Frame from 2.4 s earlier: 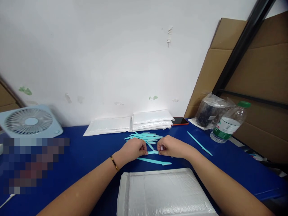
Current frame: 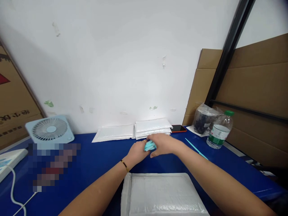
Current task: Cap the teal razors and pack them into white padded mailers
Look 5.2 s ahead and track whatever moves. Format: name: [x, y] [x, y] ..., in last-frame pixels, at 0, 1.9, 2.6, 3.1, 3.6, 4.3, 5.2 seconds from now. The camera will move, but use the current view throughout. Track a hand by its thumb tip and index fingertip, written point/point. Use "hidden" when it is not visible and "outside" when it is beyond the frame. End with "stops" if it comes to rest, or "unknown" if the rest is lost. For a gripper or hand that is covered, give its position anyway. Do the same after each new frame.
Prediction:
white padded mailer: [162, 195] [162, 195] [156, 192] [165, 196] [155, 183] [152, 167] [150, 146]
bunch of teal razors: [150, 146] [165, 158] [205, 135] [205, 143] [200, 163] [185, 166] hidden
left hand: [149, 151]/[148, 148] [173, 137]/[177, 126] [155, 185]/[148, 161] [155, 208]/[188, 195] outside/[171, 168] [160, 178]/[163, 158] [158, 150]/[154, 133]
right hand: [152, 153]/[148, 141] [155, 152]/[158, 156] [191, 139]/[197, 145] [194, 151]/[200, 156] [196, 172]/[207, 177] [198, 162]/[195, 163] [176, 135]/[164, 129]

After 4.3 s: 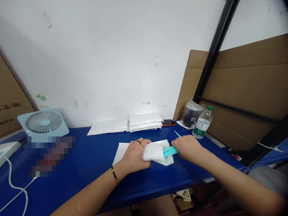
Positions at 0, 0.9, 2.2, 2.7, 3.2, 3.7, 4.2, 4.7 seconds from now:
white padded mailer: [143, 154] [141, 135] [142, 120] [146, 117] stops
white padded mailer: [109, 125] [109, 125] [109, 125] [109, 125] [107, 125] [126, 135] [128, 132] [121, 125]
bunch of teal razors: hidden hidden hidden hidden hidden hidden [150, 156] [148, 150]
left hand: [149, 160]/[152, 144] [147, 137]/[145, 123] [130, 177]/[129, 163] [130, 179]/[132, 167] [129, 179]/[129, 165] [129, 159]/[138, 148] [134, 127]/[129, 119] [125, 119]/[117, 113]
right hand: [180, 147]/[178, 148] [161, 123]/[152, 119] [157, 104]/[158, 106] [154, 112]/[157, 109] [119, 125]/[122, 125] [141, 120]/[140, 121] [153, 142]/[148, 141] [147, 139]/[147, 146]

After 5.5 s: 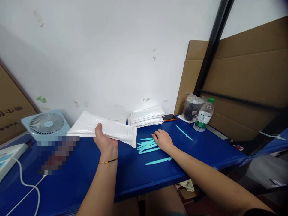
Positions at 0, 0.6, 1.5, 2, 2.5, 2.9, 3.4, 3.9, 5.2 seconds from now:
white padded mailer: [104, 129] [122, 132] [95, 127] [135, 160] [154, 165] stops
bunch of teal razors: [150, 146] [149, 149] [149, 144] [148, 140] [142, 136] [145, 135] [146, 138] stops
left hand: [100, 124]/[99, 121] [106, 128]/[109, 124] [87, 123]/[92, 119] [145, 167]/[148, 147] [181, 180]/[167, 152] [146, 139]/[146, 131] [137, 133]/[138, 135] [137, 133]/[137, 134] [137, 132]/[137, 133]
right hand: [153, 134]/[155, 137] [142, 135]/[143, 131] [154, 138]/[154, 139] [159, 162]/[153, 141] [147, 140]/[143, 133] [147, 143]/[143, 132] [151, 131]/[151, 131] [149, 130]/[150, 132] [156, 130]/[156, 130]

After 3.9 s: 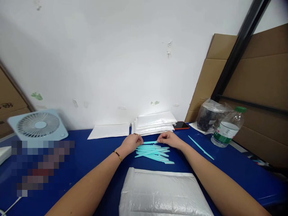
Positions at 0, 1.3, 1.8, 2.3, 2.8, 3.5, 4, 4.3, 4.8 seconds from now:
left hand: [142, 143]/[142, 144] [143, 143]/[142, 143] [146, 146]/[144, 146] [149, 151]/[147, 150] [145, 145]/[142, 144] [146, 147]/[144, 145] [148, 152]/[144, 152] [149, 155]/[146, 152] [143, 146]/[141, 145]
right hand: [158, 141]/[158, 143] [166, 141]/[166, 141] [160, 146]/[161, 146] [168, 151]/[168, 149] [166, 143]/[166, 142] [166, 146]/[166, 144] [166, 153]/[167, 150] [166, 154]/[165, 150] [167, 144]/[168, 143]

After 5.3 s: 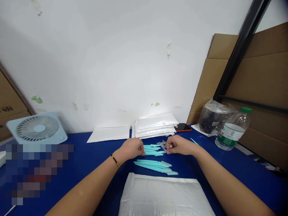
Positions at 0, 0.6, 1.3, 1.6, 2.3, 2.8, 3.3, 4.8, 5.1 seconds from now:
bunch of teal razors: [153, 160] [154, 161] [155, 161] [154, 158] [153, 158] [154, 155] [155, 156] [151, 154] [152, 153]
clear plastic razor caps: [164, 146] [162, 144] [162, 144] [162, 145] [163, 145] [161, 145] [163, 145] [165, 148] [168, 150]
left hand: [145, 155]/[142, 154] [149, 164]/[145, 163] [151, 166]/[146, 164] [147, 157]/[143, 158] [147, 156]/[154, 148] [147, 153]/[148, 156] [153, 170]/[149, 168] [145, 153]/[143, 150] [154, 169]/[156, 151]
right hand: [167, 153]/[169, 152] [169, 161]/[166, 162] [165, 167]/[166, 164] [167, 159]/[168, 158] [169, 170]/[167, 168] [167, 153]/[165, 154] [167, 172]/[167, 166] [172, 157]/[173, 155] [165, 141]/[161, 141]

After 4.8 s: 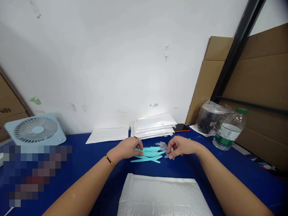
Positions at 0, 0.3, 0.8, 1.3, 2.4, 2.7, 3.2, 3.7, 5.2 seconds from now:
bunch of teal razors: [150, 154] [151, 154] [154, 160] [148, 163] [149, 163] [148, 163] [149, 163] [148, 163] [150, 164]
clear plastic razor caps: [164, 149] [167, 150] [167, 152] [167, 153] [168, 155] [168, 155] [168, 155] [167, 155] [170, 155]
left hand: [144, 153]/[142, 151] [152, 169]/[155, 151] [151, 161]/[152, 148] [142, 148]/[142, 148] [142, 156]/[141, 155] [139, 149]/[139, 151] [140, 148]/[140, 149] [143, 155]/[144, 152] [147, 158]/[146, 155]
right hand: [170, 157]/[171, 155] [164, 142]/[160, 141] [162, 145]/[161, 145] [163, 145]/[162, 147] [166, 142]/[166, 142] [164, 144]/[163, 146] [159, 146]/[158, 148] [162, 151]/[158, 151] [166, 141]/[165, 142]

